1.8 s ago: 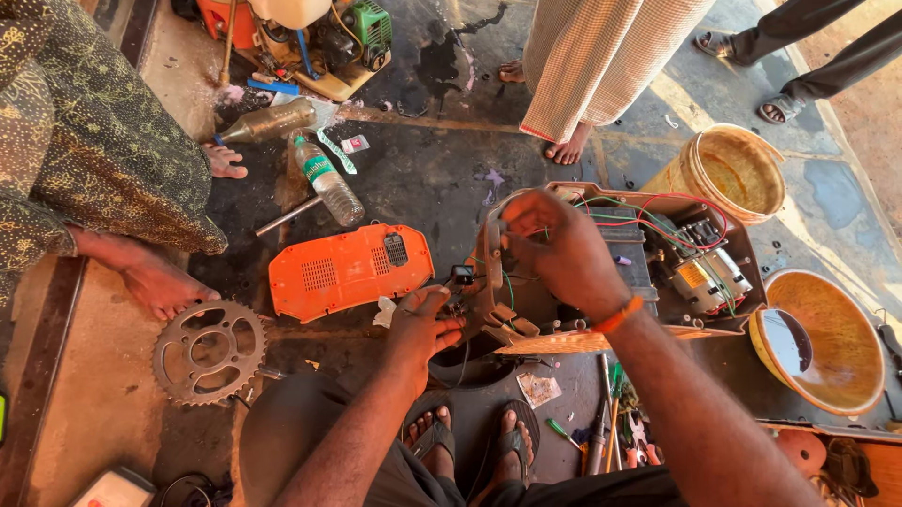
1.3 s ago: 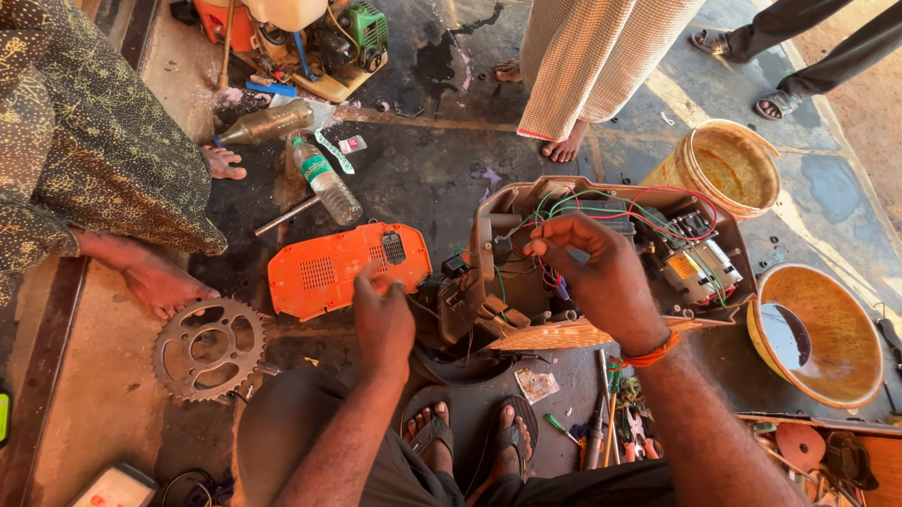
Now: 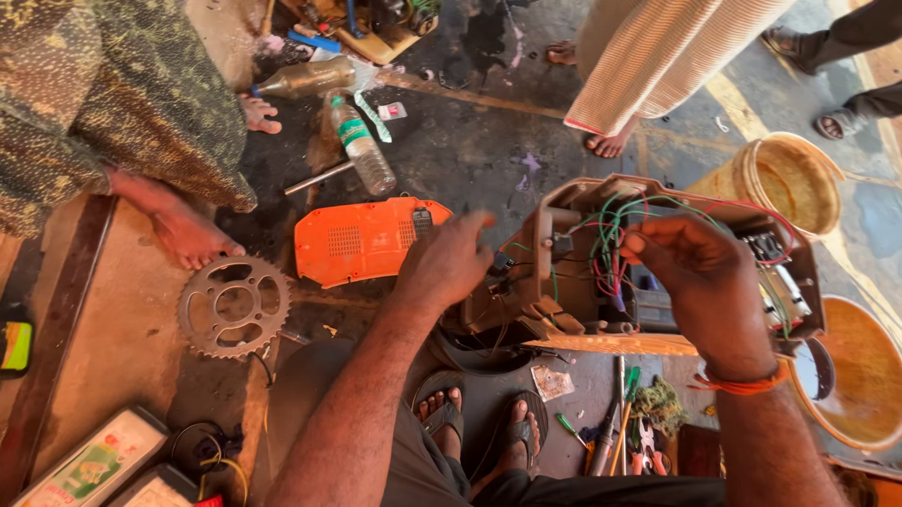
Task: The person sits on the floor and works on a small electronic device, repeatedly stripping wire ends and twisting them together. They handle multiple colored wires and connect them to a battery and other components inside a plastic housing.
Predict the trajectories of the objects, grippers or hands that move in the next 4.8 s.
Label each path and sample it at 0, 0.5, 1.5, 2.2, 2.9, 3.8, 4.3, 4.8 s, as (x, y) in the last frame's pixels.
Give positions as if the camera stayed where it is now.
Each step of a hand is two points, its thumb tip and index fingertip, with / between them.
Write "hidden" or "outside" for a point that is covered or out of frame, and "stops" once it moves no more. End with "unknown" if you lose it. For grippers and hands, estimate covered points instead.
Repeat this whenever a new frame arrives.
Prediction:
red wire with stripped end: (617, 251) (607, 266) (608, 263) (615, 277) (617, 282) (622, 289) stops
left hand: (487, 248)/(487, 219) (592, 273)/(599, 237) (599, 266)/(597, 261) (606, 284)/(606, 274) (612, 288)/(610, 278) (617, 296)/(617, 284) (616, 289)/(614, 279) (619, 297)/(612, 286)
right hand: (638, 246)/(636, 232) (639, 272)/(635, 256) (704, 297)/(690, 292) (629, 349)/(633, 330) (630, 294)/(640, 284) (652, 293)/(632, 304) (634, 308)/(641, 296) (624, 334)/(635, 312)

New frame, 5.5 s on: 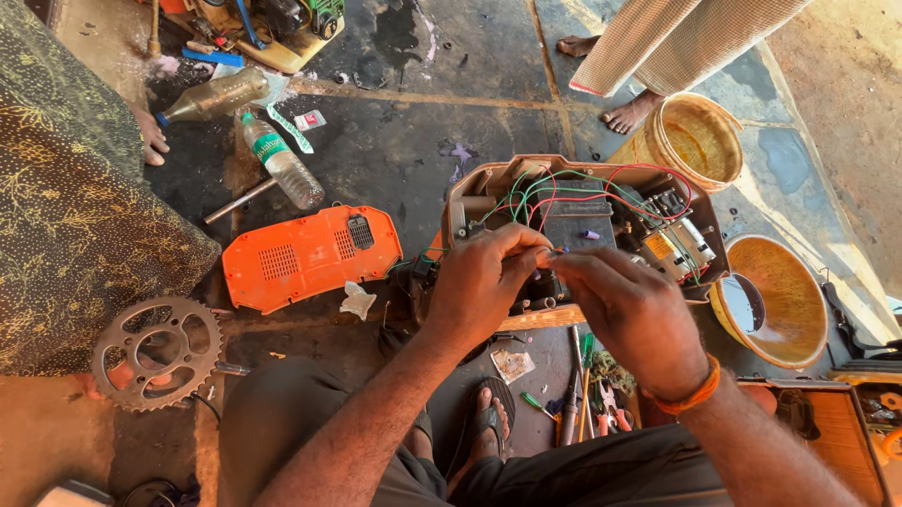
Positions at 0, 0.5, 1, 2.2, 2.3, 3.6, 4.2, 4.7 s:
red wire with stripped end: (548, 252) (539, 234) (509, 224) (549, 265) (552, 264) (546, 260) stops
thin black wire: hidden hidden (578, 242) (558, 275) (559, 274) (559, 296) (549, 277) (571, 270)
left hand: (544, 253)/(543, 247) (526, 239)/(526, 236) (495, 224)/(498, 220) (547, 267)/(542, 256) (548, 268)/(543, 255) (541, 267)/(535, 260) stops
right hand: (568, 281)/(562, 261) (560, 255)/(563, 239) (594, 244)/(599, 231) (580, 288)/(568, 262) (577, 285)/(569, 260) (574, 308)/(584, 290) (558, 311)/(551, 285) (593, 283)/(601, 270)

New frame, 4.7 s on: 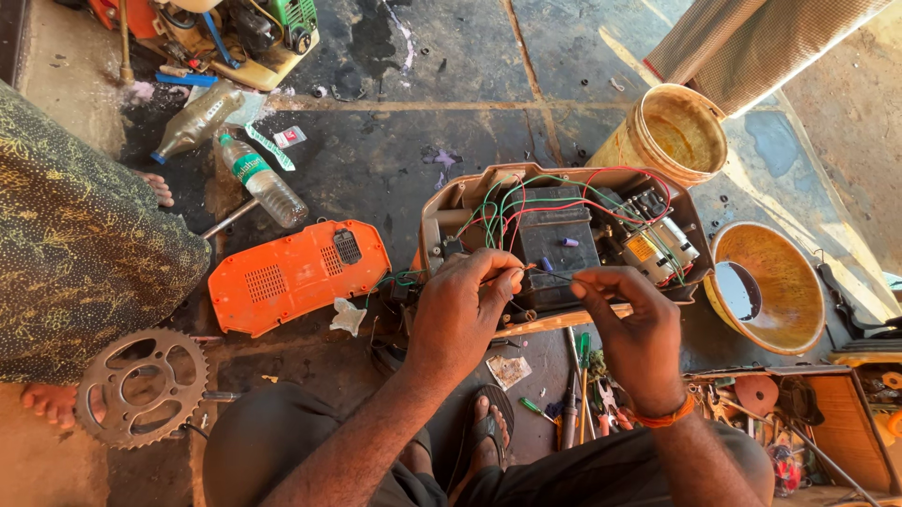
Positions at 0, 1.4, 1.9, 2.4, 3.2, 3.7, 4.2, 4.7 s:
red wire with stripped end: (524, 268) (489, 263) (483, 270) (493, 273) (499, 276) (527, 288) (531, 287) (540, 297)
thin black wire: (555, 277) (537, 286) (565, 288) (565, 286) (503, 307) (537, 291) (539, 288) (549, 298)
left hand: (518, 274)/(514, 271) (476, 271)/(474, 264) (472, 280)/(470, 270) (486, 283)/(480, 277) (493, 282)/(488, 278) (523, 297)/(521, 289) (531, 302)/(528, 289) (536, 310)/(531, 300)
right hand: (577, 290)/(585, 276) (553, 296)/(559, 289) (587, 306)/(593, 296) (586, 303)/(591, 291) (519, 331)/(511, 309) (555, 320)/(539, 294) (559, 312)/(549, 290) (558, 309)/(561, 300)

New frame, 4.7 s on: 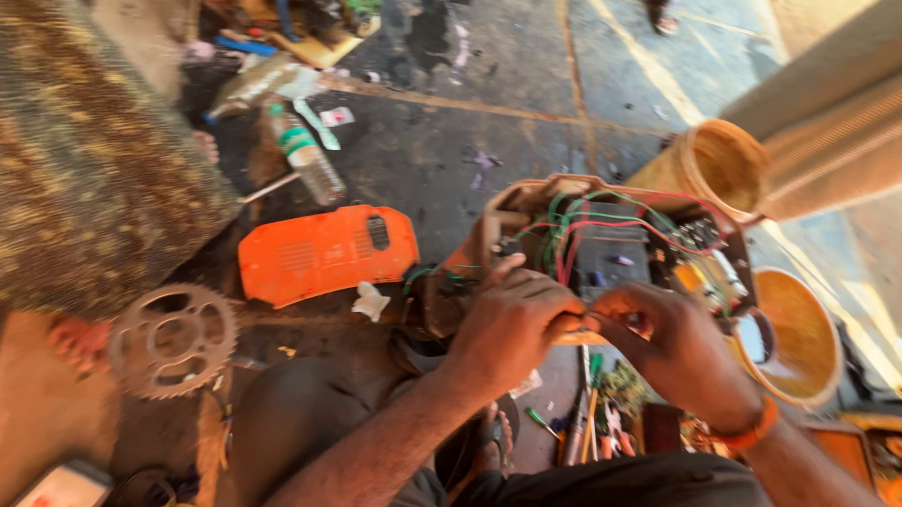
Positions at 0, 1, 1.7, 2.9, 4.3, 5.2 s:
red wire with stripped end: (582, 311) (578, 307) (579, 305) (566, 269) (546, 275) (546, 275)
thin black wire: (591, 314) (594, 310) (596, 307) (589, 296) hidden (588, 286)
left hand: (577, 324)/(574, 313) (574, 317)/(571, 304) (572, 315)/(572, 303) (550, 283)/(543, 265) (356, 487)/(354, 490) (456, 304)/(454, 263)
right hand: (598, 326)/(600, 318) (598, 329)/(601, 304) (603, 332)/(602, 310) (607, 310)/(608, 301) (709, 406)/(689, 395) (758, 414)/(737, 409)

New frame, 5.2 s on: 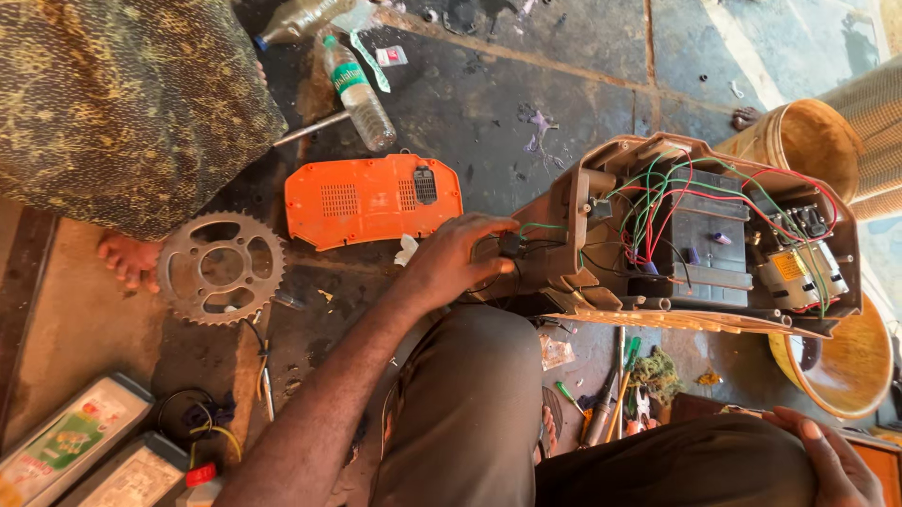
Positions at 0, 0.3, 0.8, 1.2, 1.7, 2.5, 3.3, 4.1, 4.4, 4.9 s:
rocker switch with green wires: (509, 244) (500, 226) (469, 210) (453, 217) (461, 216) (476, 208) (484, 223) (485, 227) (485, 227) hidden
left hand: (511, 269)/(513, 225) (500, 244)/(503, 215) (467, 226)/(473, 201) (458, 227)/(466, 215) (463, 200)/(479, 195) (481, 233)/(488, 192) (483, 245)/(481, 203) (464, 275)/(458, 268) (482, 257)/(476, 249) (479, 277)/(471, 288)
right hand: (810, 423)/(784, 415) (813, 426)/(783, 417) (778, 416)/(753, 400) (767, 408)/(742, 395) (775, 402)/(751, 395) (775, 397)/(761, 396) (776, 410)/(755, 399) (603, 398)/(610, 362) (611, 397)/(621, 363) (611, 396)/(621, 364)

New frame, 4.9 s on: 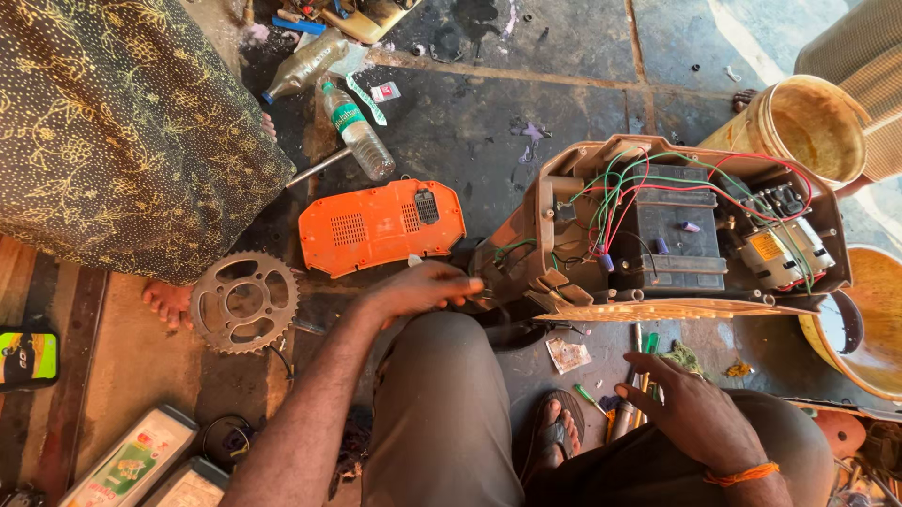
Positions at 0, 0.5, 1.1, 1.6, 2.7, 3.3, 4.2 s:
rocker switch with black wires: hidden (495, 251) (481, 238) (472, 242) (497, 239) (511, 241) hidden
left hand: (478, 286)/(475, 297) (491, 257)/(481, 248) (489, 253)/(486, 228) (484, 262)/(472, 235) (489, 251)/(488, 219) (519, 263)/(511, 225) (484, 235)/(485, 260)
right hand: (621, 389)/(631, 358) (620, 387)/(635, 356) (617, 383)/(628, 356) (586, 379)/(586, 343) (779, 270)/(764, 263) (586, 290)/(598, 250) (510, 245)/(520, 211)

